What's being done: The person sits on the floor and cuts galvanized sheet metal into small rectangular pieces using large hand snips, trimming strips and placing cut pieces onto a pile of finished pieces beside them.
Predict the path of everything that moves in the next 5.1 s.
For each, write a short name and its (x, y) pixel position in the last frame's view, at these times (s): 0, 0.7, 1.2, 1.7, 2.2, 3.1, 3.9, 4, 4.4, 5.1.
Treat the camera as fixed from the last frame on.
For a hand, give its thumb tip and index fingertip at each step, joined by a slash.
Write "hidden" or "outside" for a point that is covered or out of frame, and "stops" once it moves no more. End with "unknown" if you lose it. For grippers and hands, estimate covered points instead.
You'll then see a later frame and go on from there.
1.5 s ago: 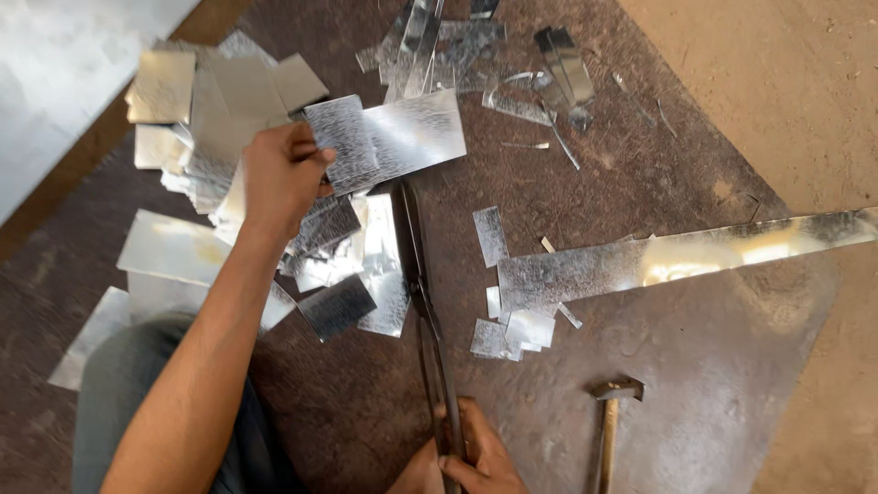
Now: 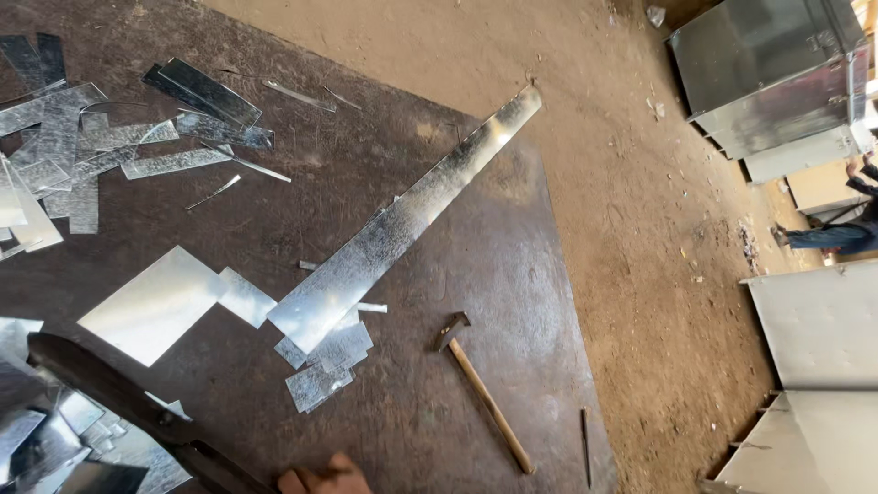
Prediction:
large black hand snips: (185, 446) (185, 446) (185, 446) (185, 446) (185, 446) (185, 446) (205, 418) (203, 409) (209, 408) (218, 411)
small rectangular metal piece: hidden outside (152, 364) (157, 370) (156, 372) (160, 373) outside outside outside (77, 355)
rectangular galvanized sheet piece: (151, 305) (165, 294) (179, 341) (203, 341) (195, 343) (210, 337) outside outside outside (142, 307)
left hand: (258, 427)/(240, 429) outside (131, 389)/(122, 371) (133, 392)/(126, 380) (129, 393)/(124, 386) (132, 392)/(135, 392) outside outside outside (65, 372)/(46, 354)
right hand: (267, 461)/(284, 424) (175, 290)/(208, 254) (200, 357)/(216, 315) (196, 410)/(229, 295) (195, 417)/(223, 300) (200, 417)/(242, 300) outside/(279, 467) outside/(281, 472) outside/(287, 480) (279, 480)/(280, 480)

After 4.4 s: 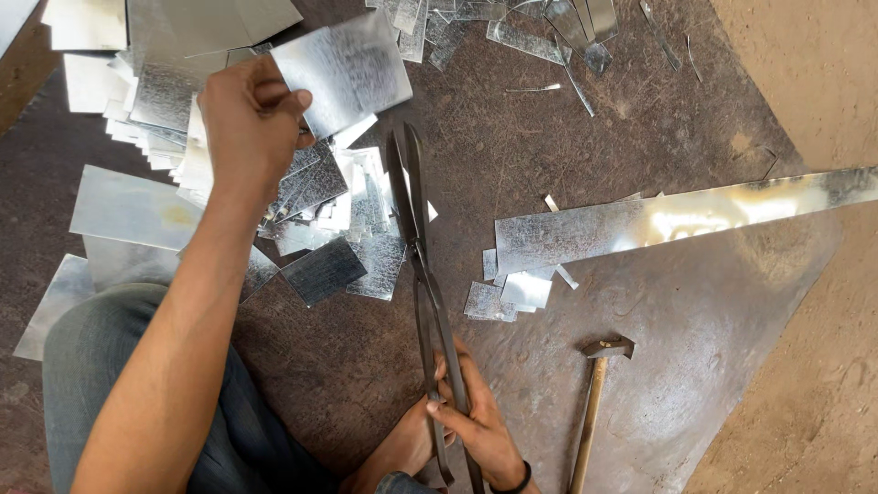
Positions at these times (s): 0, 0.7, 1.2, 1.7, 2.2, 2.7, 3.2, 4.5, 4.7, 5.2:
large black hand snips: (423, 274) (419, 278) (406, 280) (393, 280) (393, 280) (393, 280) (393, 280) (403, 280) (426, 273) (432, 266)
small rectangular metal piece: (316, 82) (378, 169) (346, 137) (196, 112) (445, 216) (453, 240) (444, 229) (294, 78) (328, 95) (353, 116)
rectangular galvanized sheet piece: (370, 63) (441, 165) (438, 161) (418, 146) (517, 187) (488, 248) (458, 227) hidden hidden hidden
left hand: (310, 98)/(303, 77) (367, 177)/(362, 154) (325, 152)/(322, 120) (170, 123)/(157, 92) (429, 220)/(436, 194) (439, 237)/(432, 239) (428, 232)/(429, 213) (289, 99)/(282, 99) (316, 114)/(313, 89) (337, 116)/(329, 102)
right hand: (429, 405)/(436, 373) (430, 367)/(424, 364) (408, 365)/(432, 353) (407, 182)/(464, 92) (521, 195)/(519, 174) (498, 235)/(511, 209) (473, 253)/(482, 219) (411, 399)/(424, 386) (442, 418)/(446, 389) (448, 413)/(450, 392)

